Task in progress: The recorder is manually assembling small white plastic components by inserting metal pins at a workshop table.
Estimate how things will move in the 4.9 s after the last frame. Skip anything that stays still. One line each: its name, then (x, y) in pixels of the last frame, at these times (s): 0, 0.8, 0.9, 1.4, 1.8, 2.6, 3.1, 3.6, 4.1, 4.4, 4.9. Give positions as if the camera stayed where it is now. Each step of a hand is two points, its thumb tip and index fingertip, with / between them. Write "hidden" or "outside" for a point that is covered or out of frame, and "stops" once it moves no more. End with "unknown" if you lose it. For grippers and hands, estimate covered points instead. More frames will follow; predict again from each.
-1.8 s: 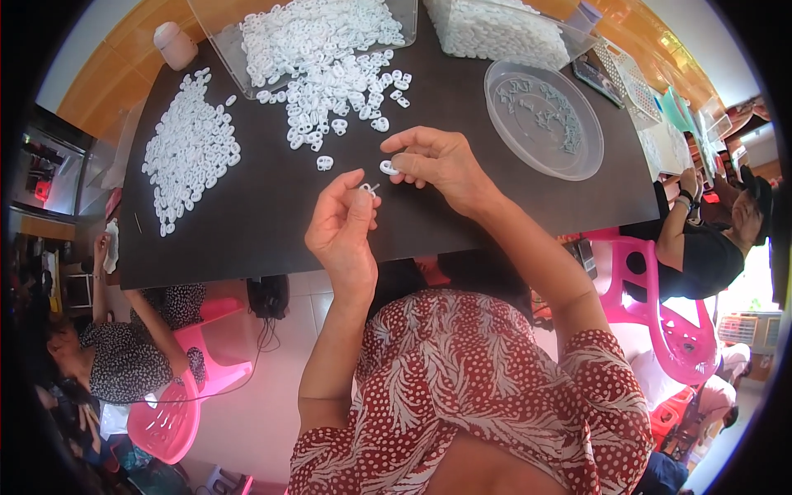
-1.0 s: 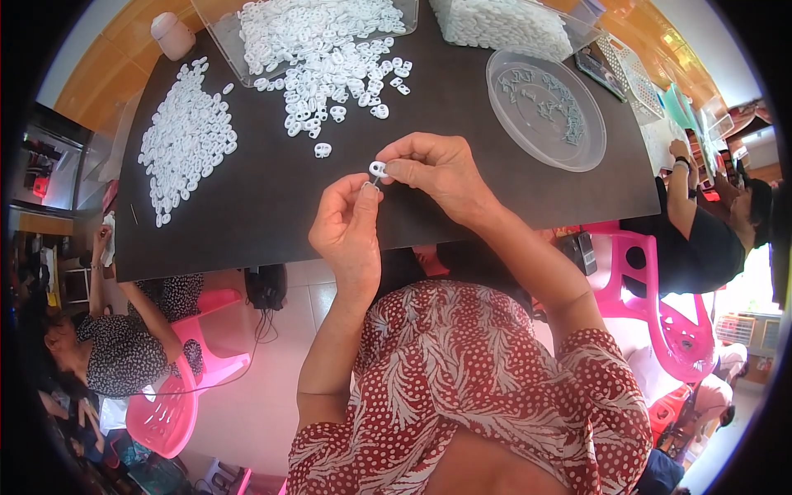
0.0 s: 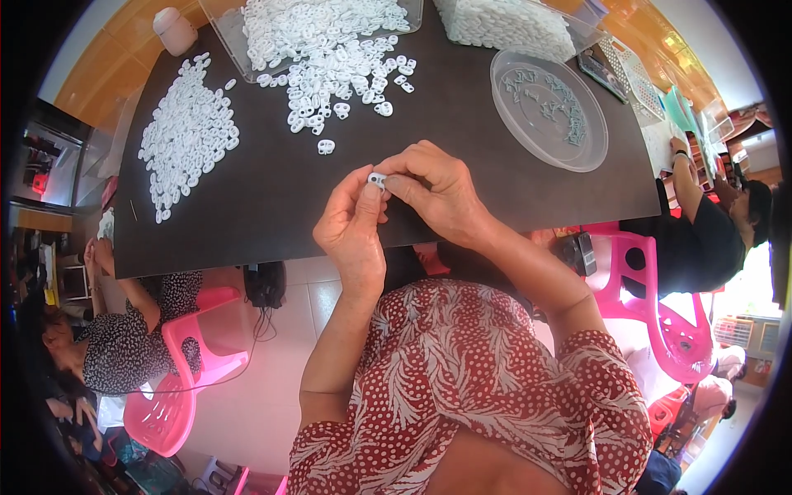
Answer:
white plastic cord-lock housing: (377, 179) (385, 181) (385, 181) (381, 186) (381, 192) (380, 197) (384, 205) (377, 198) (451, 86) (492, 18) (450, 88)
small white plastic insert: (375, 187) (384, 191) (384, 191) (382, 195) (382, 201) (381, 205) hidden hidden hidden hidden hidden
left hand: (372, 182)/(369, 168) (377, 189)/(375, 170) (377, 189)/(375, 170) (372, 195)/(370, 175) (370, 200)/(370, 186) (367, 209)/(367, 186) (368, 218)/(371, 197) (364, 205)/(370, 191) (430, 284)/(446, 260) (600, 486)/(621, 451) (474, 212)/(505, 166)
right hand: (389, 183)/(384, 177) (395, 196)/(388, 175) (395, 196)/(389, 176) (392, 199)/(388, 178) (389, 204)/(387, 182) (383, 210)/(387, 187) (382, 207)/(389, 193) (378, 199)/(387, 189) (464, 82)/(463, 78) (499, 12)/(495, 16) (462, 77)/(453, 73)

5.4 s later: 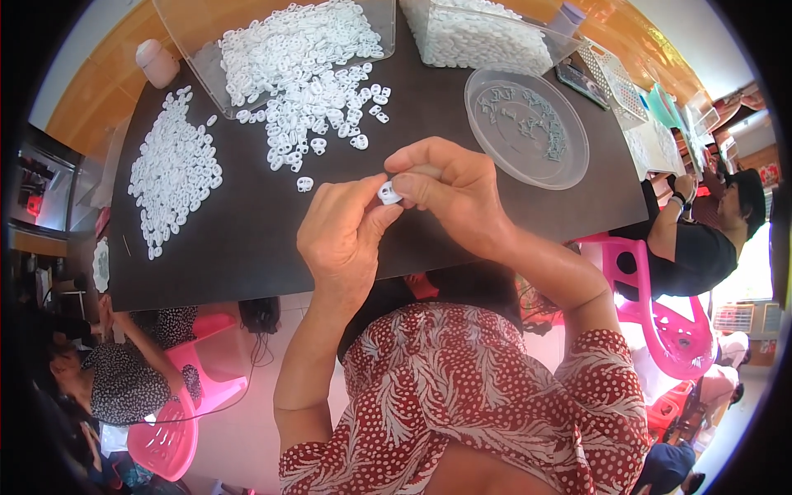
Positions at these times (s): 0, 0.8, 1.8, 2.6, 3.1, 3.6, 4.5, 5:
white plastic cord-lock housing: (390, 193) (383, 208) outside hidden hidden hidden hidden hidden
small white plastic insert: (382, 118) (382, 118) (382, 118) (377, 120) (355, 197) (345, 209) (347, 214) (343, 217)
left hand: (396, 206)/(381, 179) (392, 217)/(376, 194) (368, 220)/(357, 198) (362, 216)/(356, 201) (357, 206)/(349, 194) (342, 206)/(343, 205) (347, 213)/(346, 204) (338, 217)/(336, 204)
right hand: (402, 180)/(395, 170) (396, 195)/(391, 192) outside (385, 121)/(390, 119) (363, 197)/(365, 193) (364, 144)/(357, 139) (389, 123)/(385, 119) (520, 130)/(520, 123)

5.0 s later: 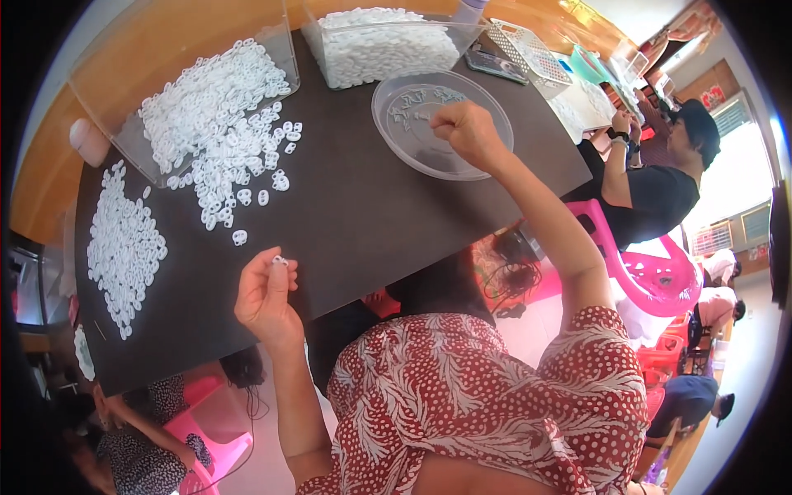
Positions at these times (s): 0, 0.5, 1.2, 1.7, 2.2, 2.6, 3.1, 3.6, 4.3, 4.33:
small white plastic insert: (280, 261) (287, 261) (281, 263) (289, 262) (292, 269) (293, 271) (296, 273) (291, 271) (282, 269) (278, 268)
small metal spring pin: hidden hidden hidden (306, 246) (305, 255) (304, 262) (304, 264) (298, 261) (292, 258) (291, 258)
left hand: (276, 262)/(272, 249) (279, 263)/(273, 251) (280, 263)/(276, 251) (292, 262)/(287, 248) (299, 268)/(291, 253) (299, 270)/(292, 258) (301, 271)/(294, 261) (296, 272)/(288, 258) (290, 271)/(281, 256) (288, 269)/(278, 254)
right hand: (437, 129)/(435, 122) (415, 130)/(414, 131) (417, 126)/(420, 125) (318, 244)/(312, 237) unknown

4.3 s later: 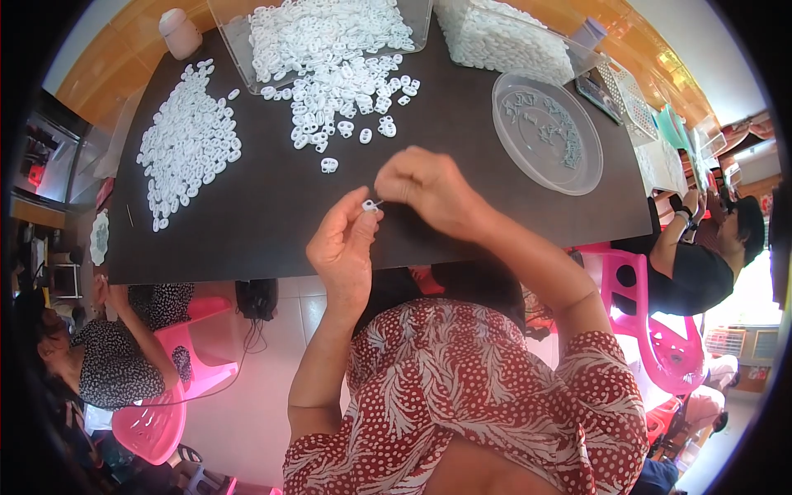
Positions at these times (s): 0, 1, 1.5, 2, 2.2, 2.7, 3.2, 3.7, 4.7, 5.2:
small white plastic insert: (369, 205) (358, 205) (352, 202) (365, 201) (371, 205) (371, 206) (372, 207) (374, 207) (384, 218) (391, 236)
small metal spring pin: (379, 202) (366, 200) (360, 197) (371, 199) (377, 200) (376, 201) (377, 203) hidden hidden hidden
white plastic cord-lock housing: (365, 135) (372, 163) (376, 178) (376, 191) (385, 184) (383, 193) (380, 195) (377, 202) (383, 211) (392, 228)
left hand: (371, 211)/(366, 193) (360, 210)/(353, 191) (355, 207)/(351, 189) (364, 203)/(362, 187) (369, 207)/(366, 192) (371, 209)/(367, 194) (373, 210)/(368, 197) (373, 208)/(365, 190) (372, 214)/(371, 199) (384, 236)/(376, 210)
right hand: (387, 187)/(390, 188) (367, 145)/(365, 138) (379, 176)/(374, 164) (380, 189)/(376, 180) (392, 179)/(386, 174) (390, 186)/(384, 181) (388, 193)/(383, 184) (391, 199)/(385, 190) (392, 223)/(387, 201) (400, 237)/(395, 216)

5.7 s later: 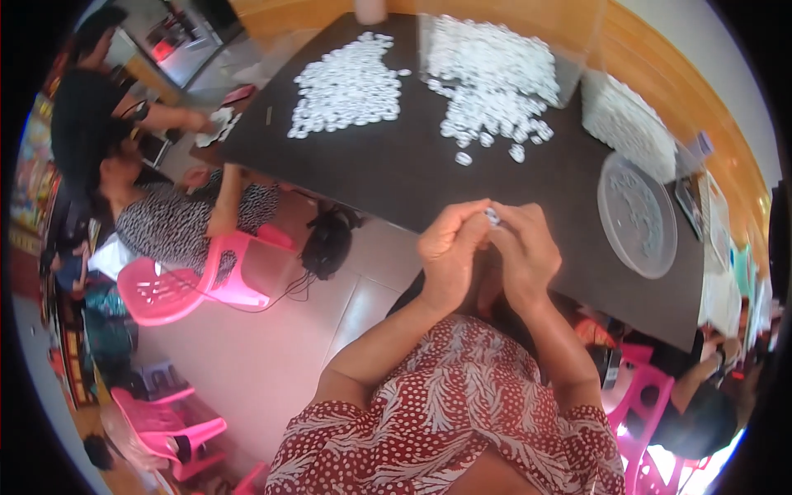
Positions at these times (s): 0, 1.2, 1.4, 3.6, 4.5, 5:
white plastic cord-lock housing: (493, 217) (499, 230) (514, 229) hidden hidden hidden
white plastic cord-lock housing: (517, 155) (517, 155) (517, 155) (517, 155) (522, 181) (514, 175)
small white plastic insert: hidden hidden hidden (524, 148) (511, 173) (504, 168)
left hand: (483, 219)/(487, 205) (486, 230)/(488, 219) (502, 232)/(502, 221) unknown
right hand: (495, 231)/(499, 208) (499, 237)/(518, 230) (509, 239)/(529, 232) (558, 206)/(562, 197) (518, 187)/(519, 176) (516, 186)/(517, 179)

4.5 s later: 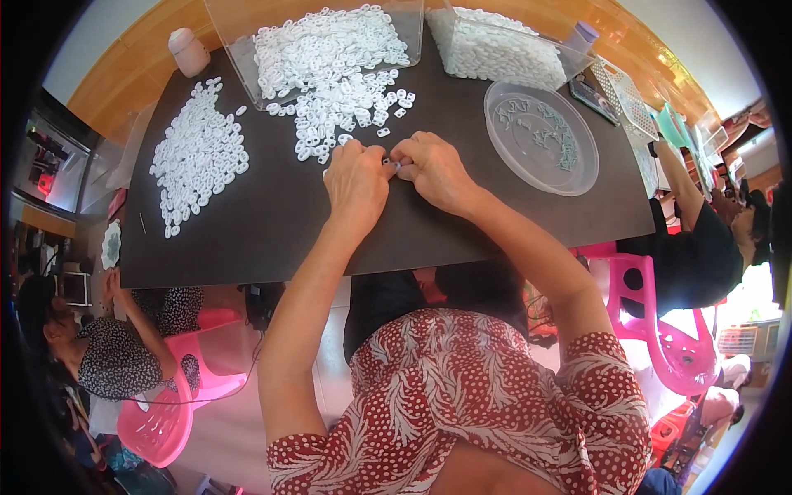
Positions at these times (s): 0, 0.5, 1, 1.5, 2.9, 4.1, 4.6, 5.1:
white plastic cord-lock housing: (402, 163) (390, 164) (376, 165) hidden (378, 163) stops
small white plastic insert: (387, 161) (376, 162) (362, 164) (371, 171) (387, 194) (407, 202) (403, 207) (391, 211)
small metal spring pin: hidden hidden hidden hidden hidden (416, 199) (411, 205) (396, 208)
left hand: (382, 166)/(378, 153) (389, 172)/(376, 164) (359, 164)/(356, 157) (372, 174)/(371, 164) (384, 194)/(384, 192) (406, 203)/(406, 198) (403, 208)/(404, 205) (391, 211)/(392, 207)
right hand: (402, 170)/(398, 159) (399, 171)/(396, 164) (383, 157)/(380, 152) (385, 170)/(384, 170) (510, 144)/(509, 143) (423, 200)/(423, 194) (416, 208)/(417, 200) (404, 210)/(403, 205)

